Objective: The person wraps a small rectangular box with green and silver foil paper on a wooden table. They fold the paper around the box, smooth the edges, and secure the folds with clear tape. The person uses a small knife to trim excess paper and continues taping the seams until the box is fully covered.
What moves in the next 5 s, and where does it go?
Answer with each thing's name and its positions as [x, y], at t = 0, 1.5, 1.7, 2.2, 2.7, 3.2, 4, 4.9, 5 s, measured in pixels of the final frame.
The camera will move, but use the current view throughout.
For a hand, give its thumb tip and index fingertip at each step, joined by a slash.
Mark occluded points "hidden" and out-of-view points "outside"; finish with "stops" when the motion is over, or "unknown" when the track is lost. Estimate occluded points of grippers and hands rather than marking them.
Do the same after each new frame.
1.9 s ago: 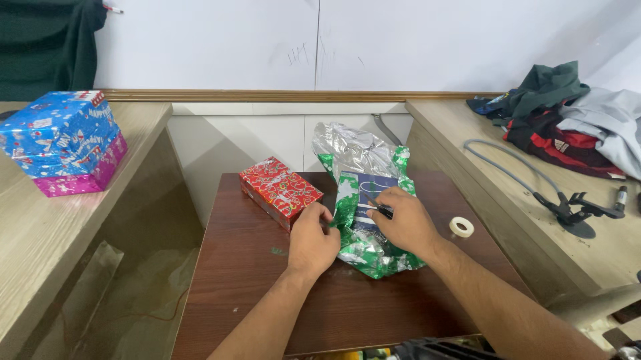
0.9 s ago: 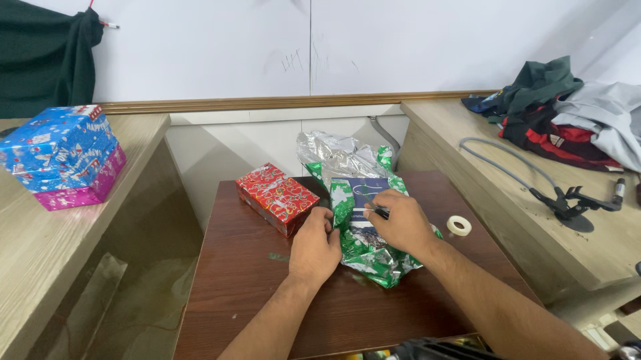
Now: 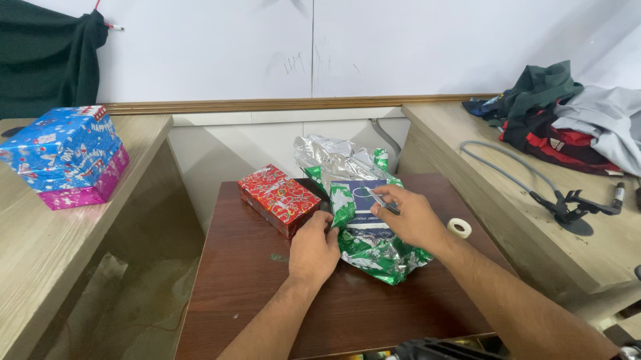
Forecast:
small dark blue box: [367, 206] [359, 202] stops
small black-handled knife: [385, 203] [382, 211] [381, 204] [379, 210] [377, 206] [373, 208] [377, 209] [410, 206] [410, 208]
left hand: [335, 230]/[330, 220] [331, 208]/[327, 207] [322, 205]/[318, 205] [339, 207]/[318, 196] [327, 204]/[322, 202] [314, 205]/[309, 206] [332, 225]/[329, 205] [303, 246]/[307, 247] [319, 227]/[328, 226]
right hand: [374, 209]/[375, 193] [373, 217]/[369, 207] [369, 207]/[365, 197] [370, 217]/[367, 209] [367, 211]/[363, 204] [364, 213]/[360, 204] [365, 220]/[359, 206] [401, 220]/[404, 200] [403, 215]/[402, 202]

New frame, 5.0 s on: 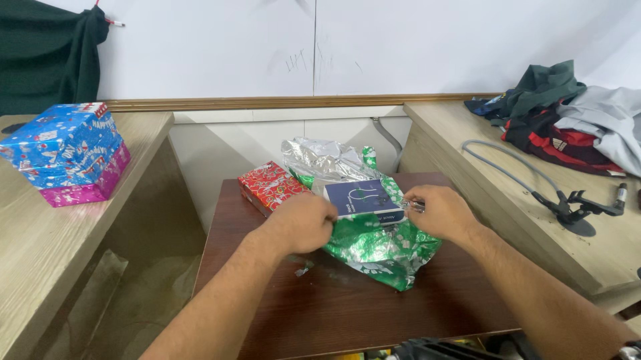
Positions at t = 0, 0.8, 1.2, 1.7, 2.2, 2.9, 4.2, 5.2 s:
small black-handled knife: [414, 205] [414, 205] [414, 204] [399, 208] [399, 215] [393, 212] stops
left hand: [323, 224]/[332, 223] [364, 245]/[367, 207] [366, 250]/[369, 211] [368, 251]/[372, 213] [366, 250]/[371, 213] [361, 247]/[370, 214] [351, 241]/[371, 213] [343, 248]/[372, 214]
right hand: [406, 213]/[405, 199] [402, 210]/[406, 208] [402, 207]/[406, 203] [398, 210]/[398, 208] [404, 217]/[399, 213] [400, 215]/[395, 212] stops

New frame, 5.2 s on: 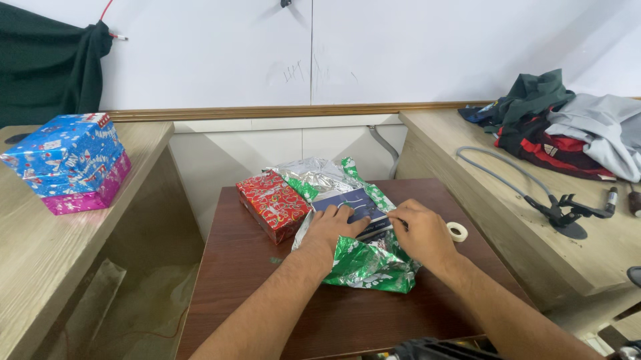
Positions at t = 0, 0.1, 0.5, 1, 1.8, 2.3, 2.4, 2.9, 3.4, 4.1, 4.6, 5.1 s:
left hand: [339, 254]/[367, 220] [341, 253]/[366, 220] [344, 251]/[367, 220] [342, 255]/[366, 220] [345, 253]/[366, 218] [349, 250]/[367, 218] [348, 252]/[366, 219] [351, 255]/[365, 220] [349, 249]/[366, 220] [354, 253]/[367, 220] [330, 261]/[366, 221] [340, 255]/[365, 221]
right hand: [394, 219]/[389, 214] [392, 219]/[388, 215] [391, 216]/[388, 214] [394, 214]/[391, 213] [386, 221]/[380, 212] [389, 216]/[383, 214] [391, 213]/[385, 215] [387, 224]/[382, 216] [389, 212]/[382, 217] [382, 224]/[376, 217] [388, 217]/[381, 215] [385, 214]/[380, 210]

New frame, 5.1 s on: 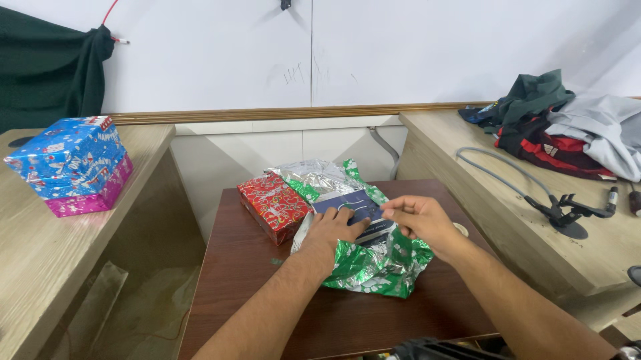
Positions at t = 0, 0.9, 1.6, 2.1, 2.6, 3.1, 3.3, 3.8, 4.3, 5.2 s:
small black-handled knife: [384, 219] [409, 211] hidden hidden hidden [418, 222] stops
strip of clear tape: hidden hidden hidden hidden [392, 204] [403, 211] [408, 213] [413, 211] [441, 204] [438, 213]
left hand: [343, 255]/[368, 221] [362, 258]/[367, 229] [361, 261]/[370, 226] [382, 261]/[389, 198] [385, 265]/[385, 199] [380, 268]/[387, 201] [381, 266]/[390, 208] [382, 264]/[390, 210] [380, 265]/[388, 215] [380, 265]/[387, 216]
right hand: [388, 215]/[383, 211] [405, 216]/[397, 204] [378, 211]/[386, 186] [389, 215]/[391, 195] [392, 216]/[390, 201] [406, 208]/[412, 199] [414, 204]/[419, 197] [424, 200]/[429, 193] [446, 199]/[446, 199] [439, 227]/[440, 204]

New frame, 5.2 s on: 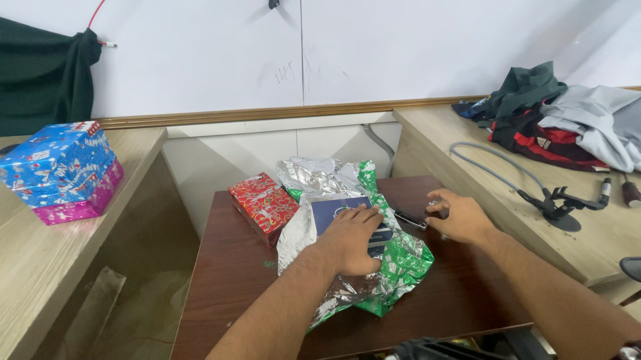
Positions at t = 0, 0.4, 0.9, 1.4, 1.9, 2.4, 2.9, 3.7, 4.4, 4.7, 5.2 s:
small black-handled knife: [410, 219] [410, 219] [410, 219] [410, 219] [410, 219] hidden hidden hidden [405, 215] [408, 192] [371, 204]
left hand: [374, 264]/[379, 214] [374, 264]/[379, 213] [372, 266]/[379, 212] [374, 266]/[379, 213] [387, 234]/[377, 202] [351, 247]/[340, 204] [337, 236]/[338, 200] [339, 240]/[337, 201] [339, 236]/[339, 199] [342, 238]/[340, 198] [362, 241]/[356, 201]
right hand: [432, 222]/[433, 199] [437, 207]/[435, 192] [425, 219]/[446, 199] [426, 213]/[444, 205] [422, 187]/[430, 173] [373, 235]/[370, 199] [407, 214]/[400, 190] [383, 209]/[386, 207] [409, 221]/[413, 216] [420, 197]/[420, 197] [376, 214]/[367, 199]

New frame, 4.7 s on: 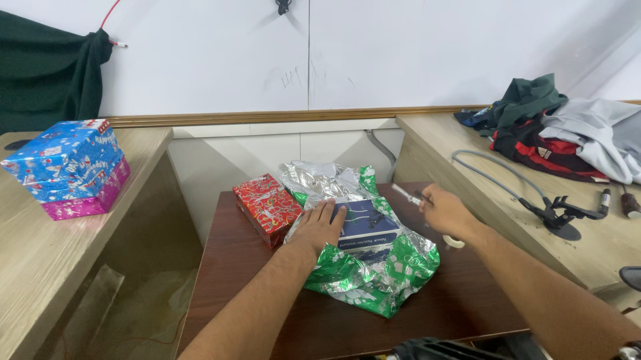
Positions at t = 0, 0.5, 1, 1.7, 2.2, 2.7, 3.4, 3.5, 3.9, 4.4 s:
small black-handled knife: [412, 198] [376, 208] [383, 218] [396, 225] [399, 227] [401, 224] [397, 222] [398, 222] [395, 217] [401, 196]
left hand: [346, 241]/[345, 202] [365, 245]/[360, 206] [364, 227]/[360, 207] [371, 226]/[362, 201] stops
right hand: [423, 204]/[424, 203] [380, 218]/[372, 203] [391, 229]/[383, 220] [402, 238]/[396, 222] [394, 233]/[391, 218] [396, 231]/[394, 220] [391, 227]/[389, 216] [395, 228]/[393, 218] [390, 222]/[386, 212] [389, 208]/[398, 205]

